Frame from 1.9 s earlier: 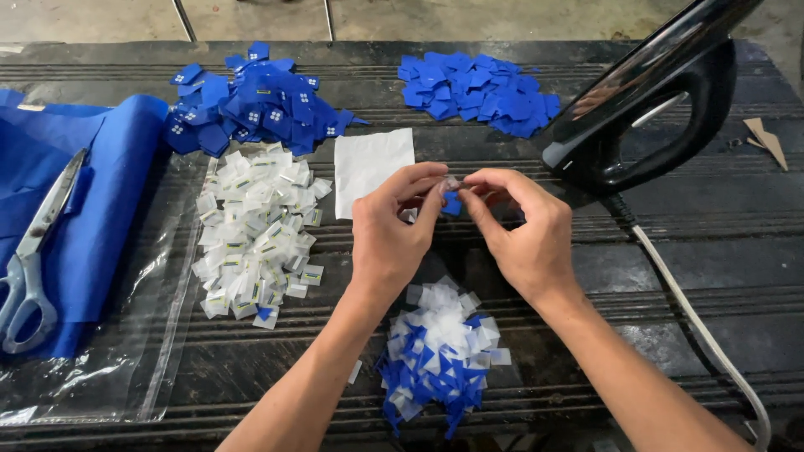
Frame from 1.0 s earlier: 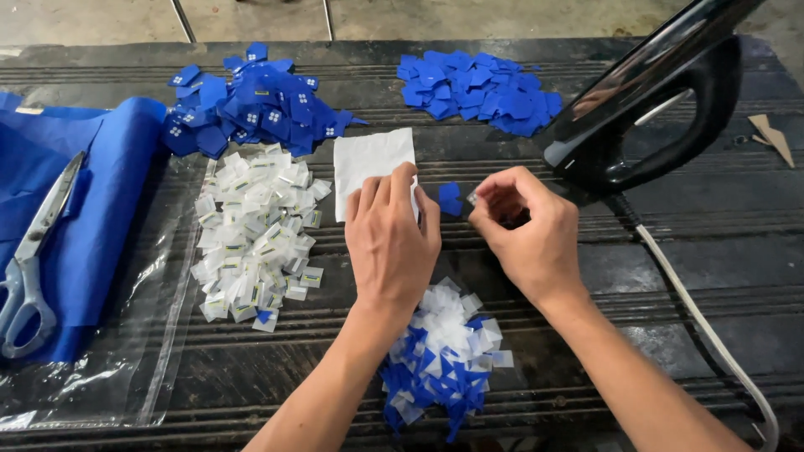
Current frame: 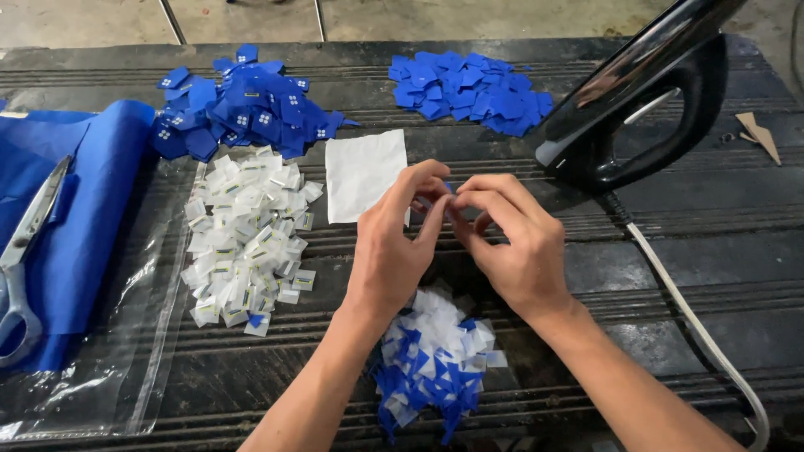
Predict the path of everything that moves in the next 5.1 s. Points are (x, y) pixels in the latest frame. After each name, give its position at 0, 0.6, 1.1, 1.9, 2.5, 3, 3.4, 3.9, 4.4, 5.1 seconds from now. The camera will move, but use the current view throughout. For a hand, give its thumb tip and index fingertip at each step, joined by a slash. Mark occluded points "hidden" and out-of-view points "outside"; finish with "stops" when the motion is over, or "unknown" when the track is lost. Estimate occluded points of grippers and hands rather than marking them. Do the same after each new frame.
small blue fabric piece: (447, 192) (447, 192) (447, 192) (447, 192) (439, 205) (437, 205) (438, 204) (439, 203) (441, 204) (439, 211)
left hand: (445, 199)/(448, 165) (445, 201)/(448, 161) (444, 199)/(442, 152) (435, 205)/(434, 201) (437, 205)/(434, 204) (437, 206)/(435, 202) (436, 207)/(436, 201) (438, 206)/(436, 203) (436, 207)/(434, 204) (388, 240)/(390, 185)
right hand: (450, 210)/(453, 203) (452, 209)/(456, 203) (447, 208)/(454, 201) (456, 193)/(448, 181) (445, 201)/(447, 174) (441, 197)/(439, 173) (442, 196)/(442, 170) (440, 196)/(441, 172) (448, 203)/(448, 165) (469, 175)/(457, 165)

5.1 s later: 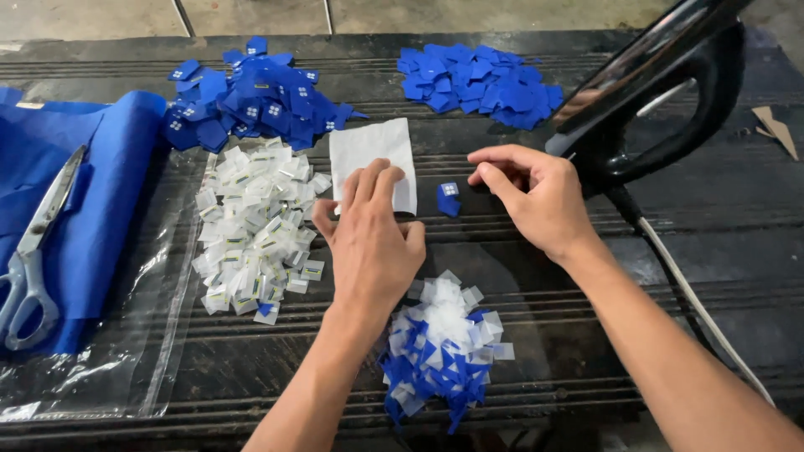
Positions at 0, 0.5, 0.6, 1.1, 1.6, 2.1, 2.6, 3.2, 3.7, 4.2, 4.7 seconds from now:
black clothes iron: (653, 95) (653, 95) (653, 95) (653, 95) (653, 95) (653, 95) (653, 95) (653, 95) (653, 88) (587, 154) (569, 200)
white tissue sheet: (372, 157) (399, 139) (423, 147) (455, 170) (454, 188) (455, 195) (448, 195) stops
left hand: (397, 232)/(400, 177) (399, 177)/(422, 145) (422, 187)/(452, 157) (414, 209)/(422, 143) (410, 169)/(389, 136) (412, 180)/(388, 142) (446, 198)/(438, 179) (447, 207)/(439, 179) (447, 210)/(435, 180) (451, 219)/(430, 179) (452, 221)/(430, 177)
right hand: (480, 167)/(467, 158) (492, 142)/(465, 174) (504, 134)/(467, 176) (497, 149)/(491, 179) (488, 167)/(492, 192) (487, 170)/(500, 190) (463, 197)/(472, 180) (536, 160)/(552, 155) (685, 127)/(675, 127) (593, 53)/(604, 121) (541, 138)/(618, 174)

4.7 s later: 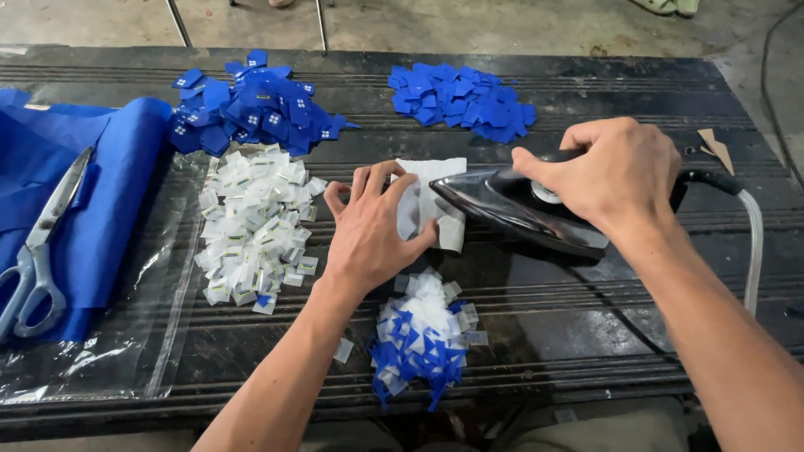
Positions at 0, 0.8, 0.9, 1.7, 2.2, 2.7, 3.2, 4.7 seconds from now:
black clothes iron: (534, 205) (525, 208) (531, 209) (539, 197) (580, 105) (592, 118) (591, 127) (591, 127)
white tissue sheet: (428, 202) (428, 205) (427, 206) (429, 206) (429, 203) (429, 202) (428, 184) (364, 175)
left hand: (433, 222)/(414, 183) (436, 225)/(416, 184) (435, 225)/(417, 185) (435, 224)/(415, 185) (432, 225)/(425, 177) (433, 245)/(430, 196) (433, 205)/(437, 200) (396, 180)/(387, 179)
right hand: (512, 150)/(575, 182) (500, 159)/(565, 184) (504, 158)/(570, 183) (519, 147)/(562, 155) (654, 64)/(630, 107) (669, 115)/(627, 148) (565, 199)/(576, 198) (453, 206)/(450, 197)

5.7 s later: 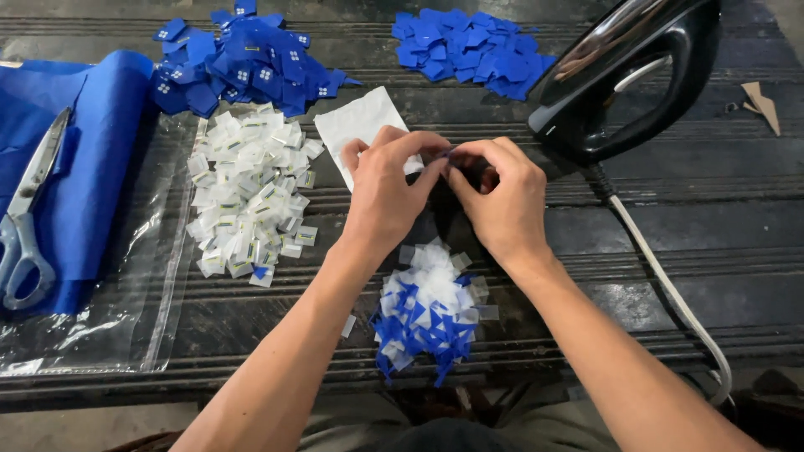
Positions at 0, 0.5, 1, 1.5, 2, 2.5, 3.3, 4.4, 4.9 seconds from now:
small blue fabric piece: (448, 157) (450, 153) (444, 153) (444, 148) (442, 156) (440, 156) (435, 151) (348, 80) hidden
small clear transfer label: (447, 154) (450, 152) (444, 152) (444, 144) (447, 146) (469, 138) (437, 243) hidden hidden
left hand: (442, 162)/(445, 147) (440, 159)/(441, 132) (439, 161)/(435, 132) (434, 156)/(429, 123) (435, 154)/(429, 117) (428, 153)/(426, 118) (422, 149)/(426, 131) (337, 74)/(335, 59) (369, 96)/(373, 81)
right hand: (449, 171)/(451, 155) (450, 165)/(452, 158) (449, 168)/(451, 153) (444, 157)/(446, 147) (452, 156)/(453, 145) (474, 142)/(471, 137) (451, 246)/(440, 238) (447, 152)/(449, 150) (445, 155)/(436, 148)

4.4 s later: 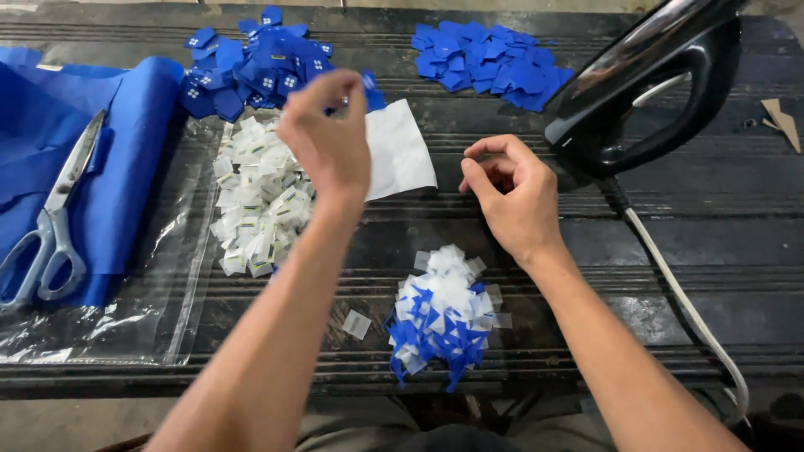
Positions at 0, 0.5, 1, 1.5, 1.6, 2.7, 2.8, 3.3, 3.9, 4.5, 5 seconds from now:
white tissue sheet: (392, 151) (392, 151) (392, 151) (392, 151) (392, 151) (392, 151) (392, 151) (392, 151) (388, 134) stops
small blue fabric piece: hidden hidden hidden hidden hidden hidden hidden hidden (457, 150) (458, 169) (456, 173)
small blue fabric piece: hidden hidden hidden hidden (453, 89) (459, 110) (459, 112) (458, 111) (464, 114) stops
left hand: (360, 86)/(359, 71) (390, 107)/(395, 93) (423, 146)/(423, 159) (430, 149)/(428, 146) (430, 149)/(428, 145) (429, 152)/(431, 143) (424, 149)/(428, 141) (418, 148)/(424, 141) (409, 156)/(420, 151) (417, 157)/(421, 153) (418, 160)/(425, 156)
right hand: (465, 163)/(467, 161) (463, 166)/(454, 159) (432, 126)/(450, 90) (435, 137)/(443, 96) (434, 139)/(444, 99) (446, 129)/(444, 110) (448, 129)/(448, 111) (457, 118)/(458, 100) (495, 159)/(486, 171) (463, 184)/(454, 185) (463, 179)/(458, 178)

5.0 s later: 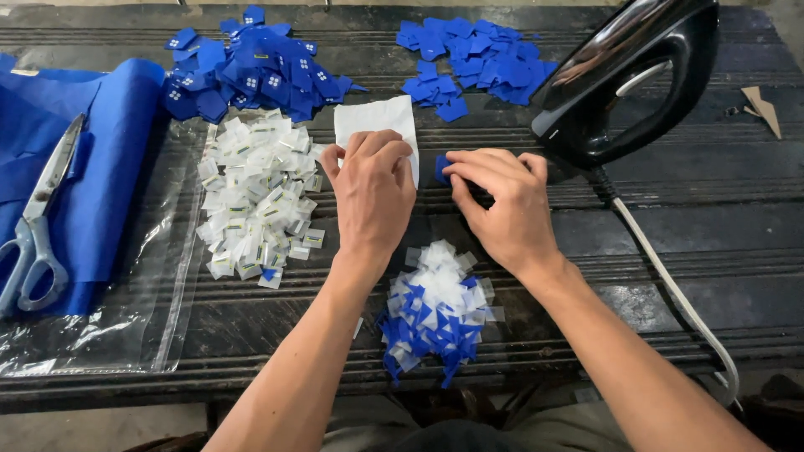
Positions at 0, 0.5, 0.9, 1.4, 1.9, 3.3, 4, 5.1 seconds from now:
small clear transfer label: hidden hidden hidden hidden hidden (246, 130) (305, 136) (444, 166)
left hand: (406, 157)/(412, 153) (399, 155)/(410, 151) (336, 157)/(347, 150) (284, 172)/(271, 147) (252, 170)/(260, 156) (241, 134)/(251, 134) (299, 137)/(309, 129) (436, 170)/(432, 131)
right hand: (450, 174)/(446, 173) (450, 176)/(445, 175) (455, 173)/(447, 173) (454, 173)/(447, 177) (453, 175)/(445, 177) (455, 175)/(446, 177) (454, 173)/(446, 177) (445, 172)/(449, 154)

